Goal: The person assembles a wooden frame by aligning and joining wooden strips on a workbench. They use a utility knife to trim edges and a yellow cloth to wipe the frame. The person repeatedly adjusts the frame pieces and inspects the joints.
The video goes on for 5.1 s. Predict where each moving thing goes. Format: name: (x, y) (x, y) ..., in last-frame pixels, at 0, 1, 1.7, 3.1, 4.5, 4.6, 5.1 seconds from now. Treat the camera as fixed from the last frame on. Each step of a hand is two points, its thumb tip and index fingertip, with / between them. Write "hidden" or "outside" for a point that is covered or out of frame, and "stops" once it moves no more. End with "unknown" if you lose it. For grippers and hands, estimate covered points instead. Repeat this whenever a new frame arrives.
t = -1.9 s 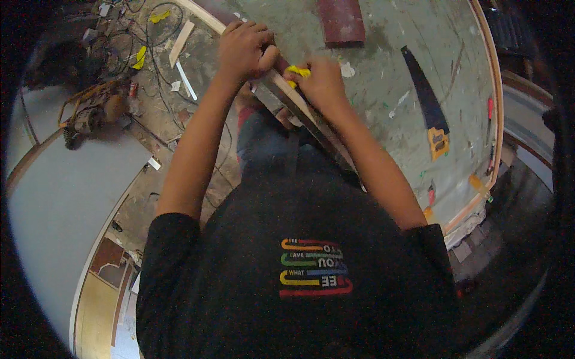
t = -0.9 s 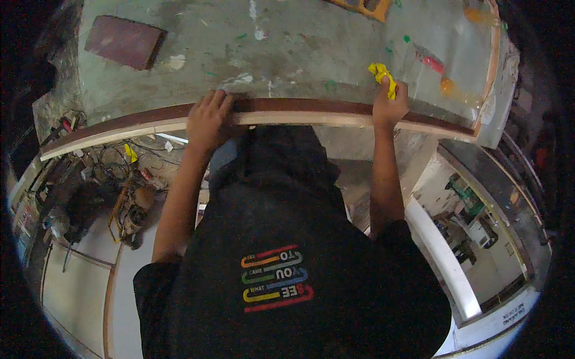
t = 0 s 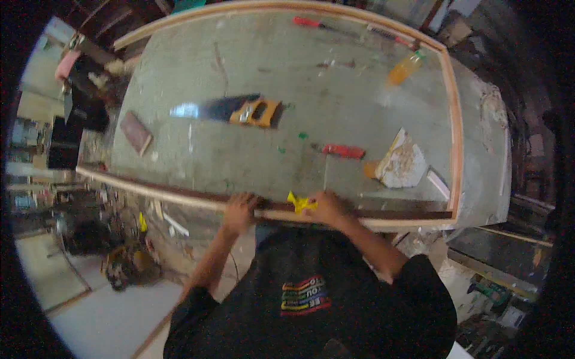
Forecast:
small crumpled yellow cloth: (303, 204) (270, 199) (286, 193) (444, 212) (387, 214) (385, 214) (312, 203)
larger yellow cloth piece: (300, 203) (270, 198) (287, 193) (310, 167) stops
left hand: (255, 216)/(255, 196) (258, 216)/(256, 194) (264, 217)/(263, 194) (301, 204)/(297, 201) (314, 210)/(309, 204) (315, 209)/(309, 202) (285, 224)/(264, 218)
right hand: (305, 215)/(311, 204) (270, 203)/(275, 194) (286, 204)/(289, 192) (446, 211)/(444, 208) (386, 215)/(392, 208) (381, 216)/(387, 208) (311, 201)/(316, 198)

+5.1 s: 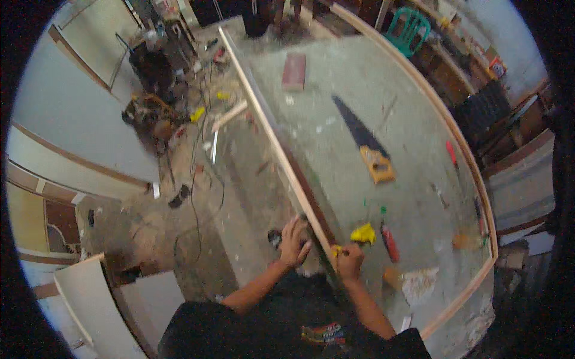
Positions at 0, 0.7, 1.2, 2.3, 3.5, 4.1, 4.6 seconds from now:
small crumpled yellow cloth: (337, 250) (296, 160) (308, 160) (253, 78) (237, 63) hidden hidden
left hand: (311, 242)/(305, 222) (230, 247)/(231, 252) (238, 228)/(244, 237) (235, 60)/(240, 63) (223, 46)/(223, 43) (255, 85)/(261, 86) (264, 99)/(268, 101)
right hand: (338, 248)/(344, 250) (305, 160)/(308, 163) (315, 164)/(318, 162) (267, 89)/(269, 88) (241, 75)/(244, 75) (252, 91)/(255, 92) (294, 118)/(297, 120)

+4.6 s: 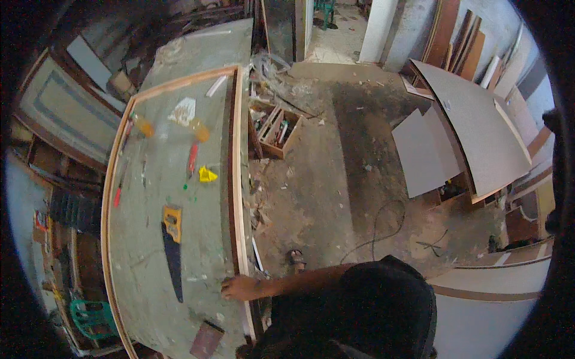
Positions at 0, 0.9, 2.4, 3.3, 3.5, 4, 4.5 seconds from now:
small yellow cloth scrap: hidden (309, 233) (193, 286) (208, 305) (212, 309) (212, 313) (212, 318)
left hand: (248, 333)/(245, 329) (246, 349)/(250, 338) outside (216, 303)/(204, 295) (215, 313)/(202, 304) (212, 304)/(193, 307) (213, 304)/(184, 303)
right hand: (226, 297)/(224, 294) (343, 207)/(325, 209) (199, 299)/(196, 290) (211, 267)/(205, 262) (233, 259)/(217, 250) (214, 288)/(205, 276) (194, 331)/(166, 300)

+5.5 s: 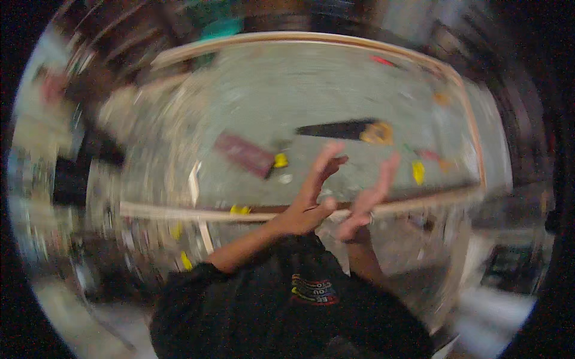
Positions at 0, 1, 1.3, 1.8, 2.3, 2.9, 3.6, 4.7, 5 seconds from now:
small crumpled yellow cloth: (240, 211) (246, 212) (254, 216) (262, 215) (276, 215) hidden hidden (390, 199) (406, 197)
left hand: (332, 213)/(324, 156) (237, 213)/(244, 207) (249, 214)/(257, 211) (265, 211)/(273, 210) (278, 210)/(287, 207) (288, 208)/(292, 204) (339, 211)/(334, 203) (383, 198)/(385, 197) (398, 193)/(401, 193)
right hand: (357, 220)/(378, 167) (398, 193)/(415, 197) (397, 192)/(414, 198) (391, 192)/(407, 197) (386, 193)/(400, 197) (382, 194)/(393, 196) (376, 194)/(388, 195) (393, 234)/(401, 236) (369, 279)/(371, 282)

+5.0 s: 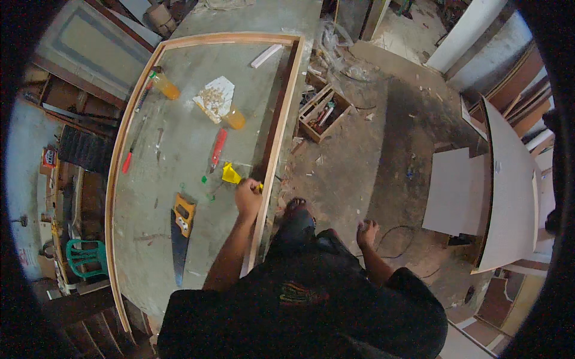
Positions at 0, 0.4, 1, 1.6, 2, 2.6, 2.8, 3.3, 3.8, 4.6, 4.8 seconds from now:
small crumpled yellow cloth: (260, 187) (264, 152) (279, 106) (292, 61) (291, 53) (237, 82) hidden hidden hidden (230, 88) (235, 71)
left hand: (256, 190)/(257, 187) (261, 155)/(263, 151) (276, 108)/(276, 105) (291, 64)/(290, 61) (288, 56)/(287, 52) (234, 88)/(234, 73) (235, 90)/(232, 76) (224, 88)/(216, 83) (212, 85)/(213, 89) (220, 73)/(219, 82) (224, 63)/(223, 72)
right hand: (360, 224)/(366, 221) (364, 235)/(371, 235) (382, 152)/(390, 155) (379, 134)/(387, 137) (380, 107)/(386, 113) (363, 117)/(365, 122) (355, 102)/(355, 107) (352, 103)/(354, 106) (359, 120)/(363, 126) (356, 120)/(360, 122) (359, 123)/(359, 122)

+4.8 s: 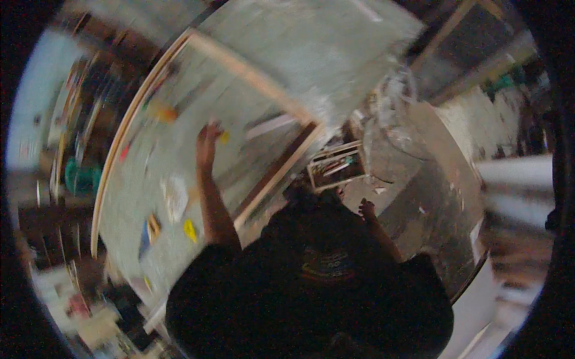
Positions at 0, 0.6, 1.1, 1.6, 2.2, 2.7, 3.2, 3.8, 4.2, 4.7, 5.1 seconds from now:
small crumpled yellow cloth: (224, 136) (211, 147) stops
left hand: (211, 126)/(216, 124) (229, 135)/(222, 134) (229, 143)/(208, 138) (250, 151)/(220, 139) (246, 166)/(235, 149) (260, 179)/(226, 158) (256, 209)/(218, 171) (209, 226)/(201, 181) (219, 218)/(227, 186) (213, 234)/(208, 191) (209, 228)/(214, 184)
right hand: (355, 204)/(357, 201) (362, 189)/(361, 192) (359, 205)/(360, 200) (359, 190)/(360, 193) (356, 202)/(356, 205) (272, 180)/(265, 150) (240, 177)/(207, 148) (224, 243)/(171, 176) (208, 196)/(169, 155) (223, 254)/(177, 199) (231, 252)/(189, 193)

